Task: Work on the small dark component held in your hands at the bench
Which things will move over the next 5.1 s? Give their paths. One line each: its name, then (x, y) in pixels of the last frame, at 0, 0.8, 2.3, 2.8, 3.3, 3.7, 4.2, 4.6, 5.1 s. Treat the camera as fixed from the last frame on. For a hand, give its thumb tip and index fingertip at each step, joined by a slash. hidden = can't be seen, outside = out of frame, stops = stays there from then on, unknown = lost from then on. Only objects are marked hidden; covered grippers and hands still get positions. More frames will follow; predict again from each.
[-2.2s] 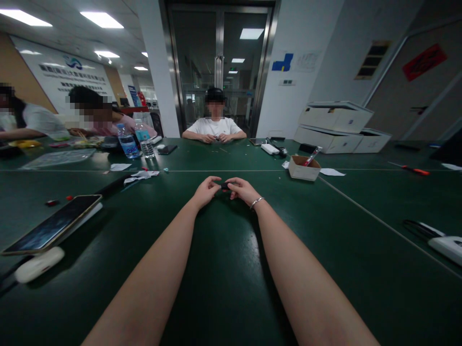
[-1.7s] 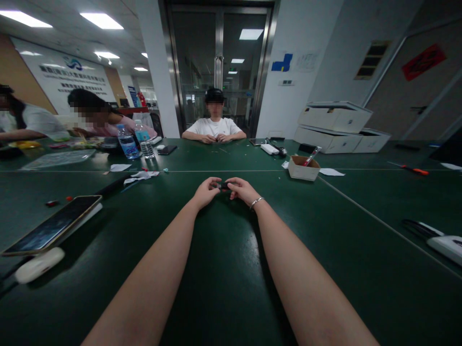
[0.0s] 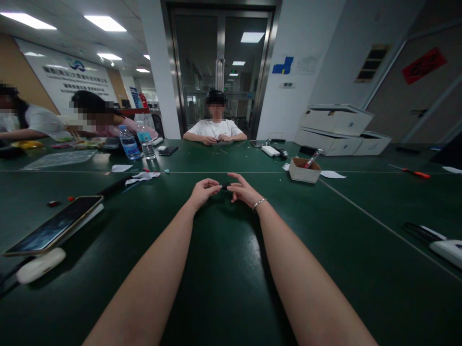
right hand: (228, 187)/(227, 175) (227, 188)/(229, 177) (230, 189)/(230, 179) (228, 187)/(228, 185) stops

